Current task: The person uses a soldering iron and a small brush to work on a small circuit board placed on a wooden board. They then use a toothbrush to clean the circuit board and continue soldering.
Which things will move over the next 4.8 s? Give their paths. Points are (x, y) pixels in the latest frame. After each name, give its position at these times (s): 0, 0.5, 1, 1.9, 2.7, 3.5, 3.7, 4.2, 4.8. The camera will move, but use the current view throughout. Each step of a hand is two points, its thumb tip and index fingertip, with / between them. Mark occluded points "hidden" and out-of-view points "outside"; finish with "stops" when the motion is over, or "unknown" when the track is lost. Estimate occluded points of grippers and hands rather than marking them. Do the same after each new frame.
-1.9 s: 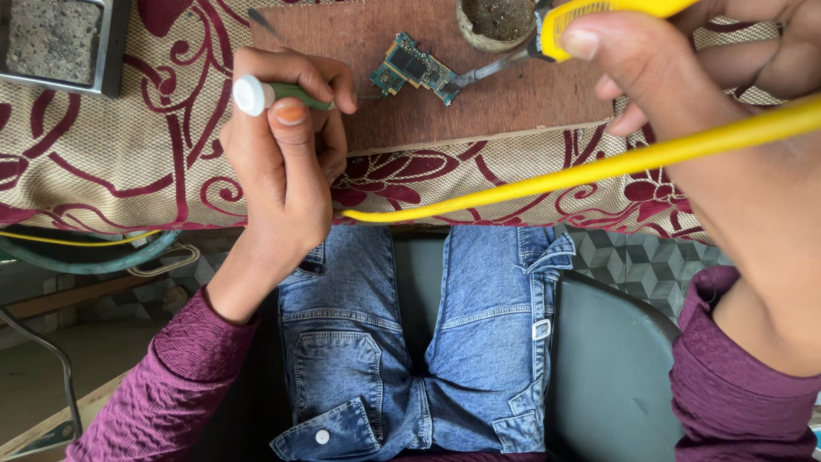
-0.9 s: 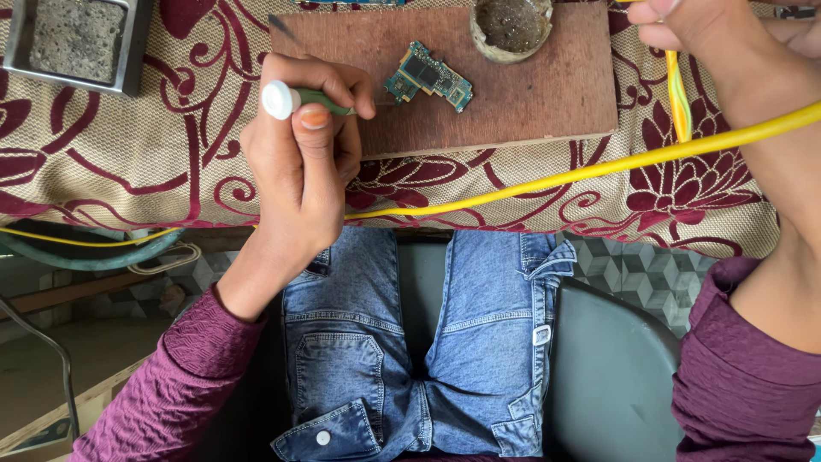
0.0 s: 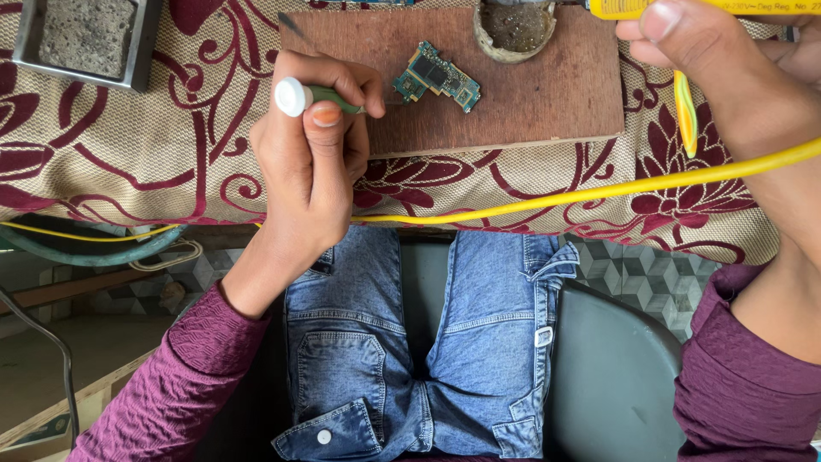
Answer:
yellow soldering iron: (631, 8) (671, 18) (628, 4) (592, 3) (579, 4) (583, 6) (582, 4) outside outside
right hand: (665, 4)/outside (689, 49)/(662, 35) (690, 33)/(644, 27) outside/(610, 10) outside/(619, 8) outside/(618, 22) outside/(614, 24) outside/(617, 21) outside/(587, 7)

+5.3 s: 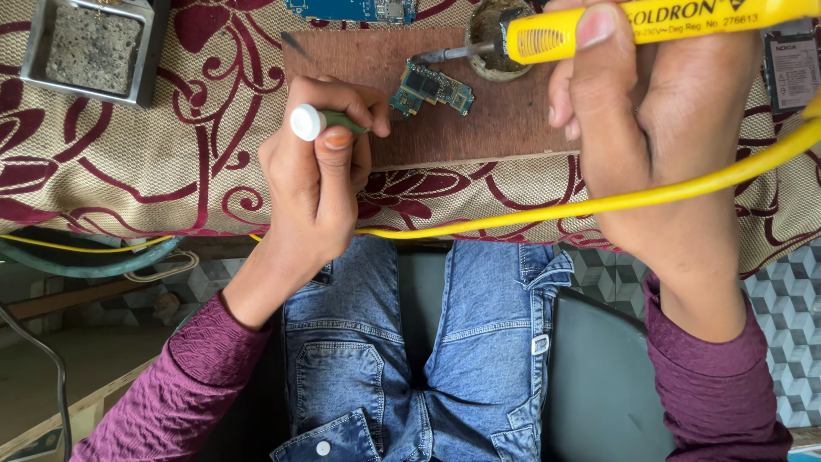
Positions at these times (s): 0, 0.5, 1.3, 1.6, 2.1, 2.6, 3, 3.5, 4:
yellow soldering iron: (566, 35) (567, 27) (566, 26) (566, 25) (566, 25) (564, 33) (565, 35) (667, 5) outside
right hand: (603, 28)/(565, 42) (599, 10)/(584, 57) (597, 10)/(588, 59) (605, 23)/(586, 53) (608, 27)/(587, 40) (599, 31)/(580, 64) (600, 23)/(581, 65) (713, 52)/(670, 55) (734, 29)/(691, 29)

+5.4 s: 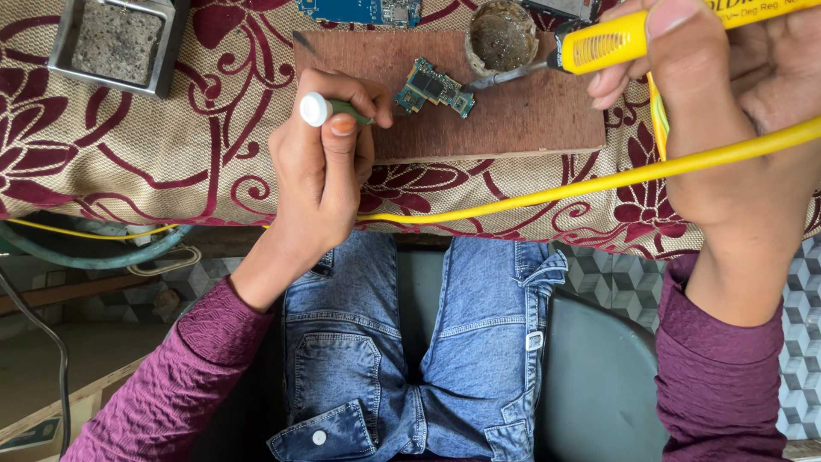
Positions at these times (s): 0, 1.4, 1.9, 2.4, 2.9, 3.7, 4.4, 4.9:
yellow soldering iron: (626, 37) (623, 42) (625, 35) (612, 85) (246, 118) outside outside outside
green screwdriver with white cap: (345, 110) (324, 85) (317, 69) (310, 81) (335, 189) (369, 332) (209, 166) (257, 133)
left hand: (344, 110)/(363, 117) (286, 67)/(323, 73) (299, 66)/(316, 59) (285, 81)/(305, 70) (392, 329)/(389, 318) (383, 344)/(397, 344) (213, 190)/(250, 163) (223, 169)/(258, 128)
right hand: (684, 30)/(658, 33) (619, 22)/(625, 20) (630, 31)/(637, 28) (613, 102)/(624, 72) (284, 221)/(269, 148) outside (666, 133)/(683, 114) (627, 114)/(638, 93)

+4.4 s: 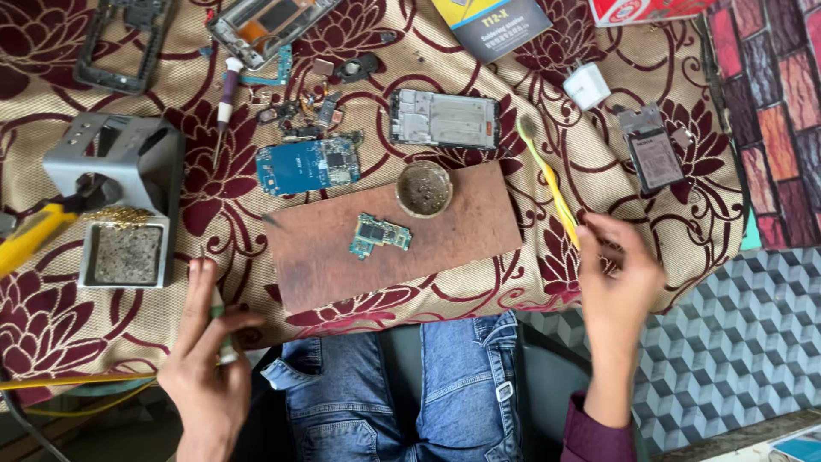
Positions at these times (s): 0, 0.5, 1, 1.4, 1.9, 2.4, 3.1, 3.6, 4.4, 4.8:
yellow soldering iron: (31, 236) (31, 236) (31, 236) (31, 236) (61, 260) (46, 272) (67, 269) (68, 266) stops
green screwdriver with white cap: (219, 321) (255, 291) (253, 284) stops
yellow-green toothbrush: (553, 184) (553, 184) (553, 184) (553, 184) (553, 184) (553, 184) (553, 184) (553, 184) (544, 189) (571, 207)
left hand: (225, 336)/(252, 311) (232, 325)/(256, 290) unknown
right hand: (581, 225)/(591, 209) (552, 205)/(557, 188) (552, 205)/(557, 189) (553, 205)/(558, 190) (553, 204)/(558, 190) (552, 204)/(558, 190) (553, 204)/(557, 191) (553, 205)/(559, 190) (548, 201)/(558, 192) (569, 223)/(571, 212)

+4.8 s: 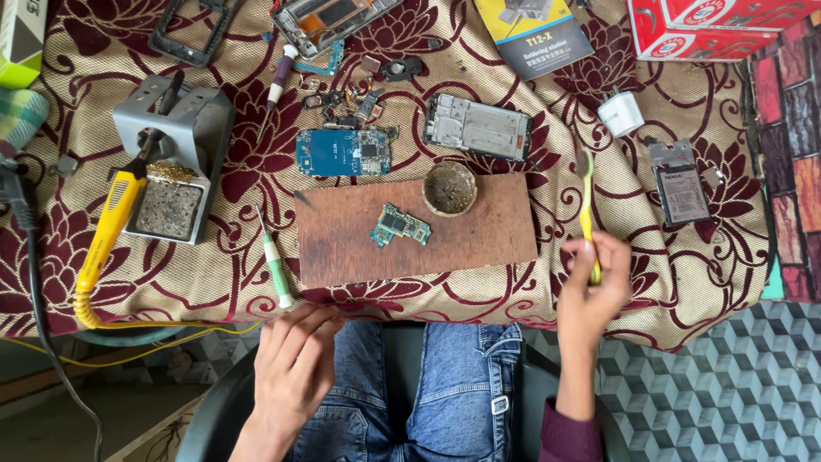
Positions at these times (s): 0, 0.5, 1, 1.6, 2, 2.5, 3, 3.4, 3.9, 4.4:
yellow-green toothbrush: (586, 221) (467, 288) (428, 274) (419, 280) (403, 306) (427, 308) (475, 301) (470, 301) (473, 307) (452, 309)
small green L-shaped circuit board: (400, 226) (400, 226) (400, 226) (400, 226) (400, 226) (400, 226) (391, 233) (390, 237) (369, 242) (369, 245)
left hand: (324, 334)/(336, 317) (364, 312)/(367, 287) (370, 302)/(370, 267) (398, 312)/(404, 281) (422, 310)/(424, 266) (420, 308)/(420, 260) (377, 305)/(369, 272) (404, 287)/(366, 217) (401, 280)/(343, 190) (368, 293)/(322, 230)
right hand: (583, 245)/(587, 235) (490, 309)/(488, 287) (448, 296)/(446, 273) (437, 304)/(436, 279) (426, 329)/(426, 311) (450, 333)/(453, 316) (492, 322)/(496, 304) (487, 320)/(490, 302) (491, 327)/(493, 311) (473, 329)/(474, 313)

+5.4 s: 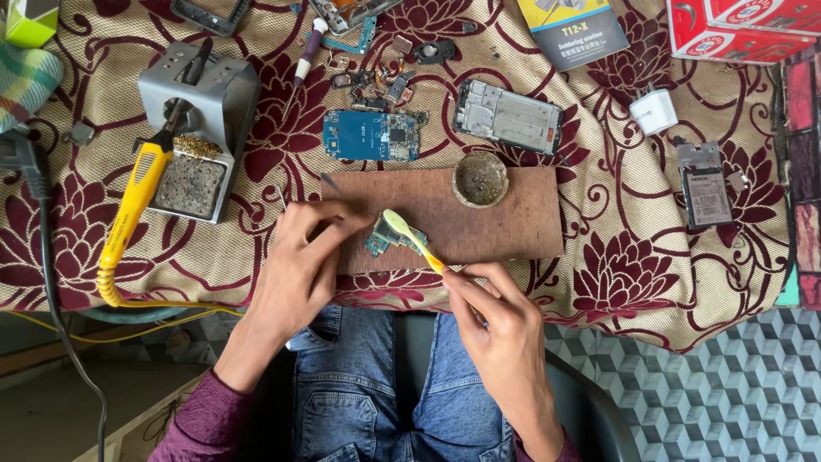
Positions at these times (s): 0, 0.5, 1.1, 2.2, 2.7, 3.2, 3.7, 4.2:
yellow-green toothbrush: (436, 266) (433, 260) (452, 292) (438, 255) (431, 255) (438, 275) stops
small green L-shaped circuit board: (393, 235) (395, 237) (399, 244) (409, 224) (393, 208) (390, 203) (388, 205) (382, 205)
left hand: (331, 253)/(360, 219) (337, 263)/(372, 228) (342, 269)/(379, 229) (347, 273)/(384, 234) (353, 271)/(387, 232) (357, 268)/(378, 238) (387, 285)/(378, 256) (388, 274)/(382, 250)
right hand: (452, 291)/(448, 268) (452, 290)/(446, 268) (463, 318)/(459, 294) (463, 286)/(454, 260) (447, 286)/(443, 260) (452, 309)/(447, 284) (453, 305)/(450, 278) (446, 304)/(443, 279)

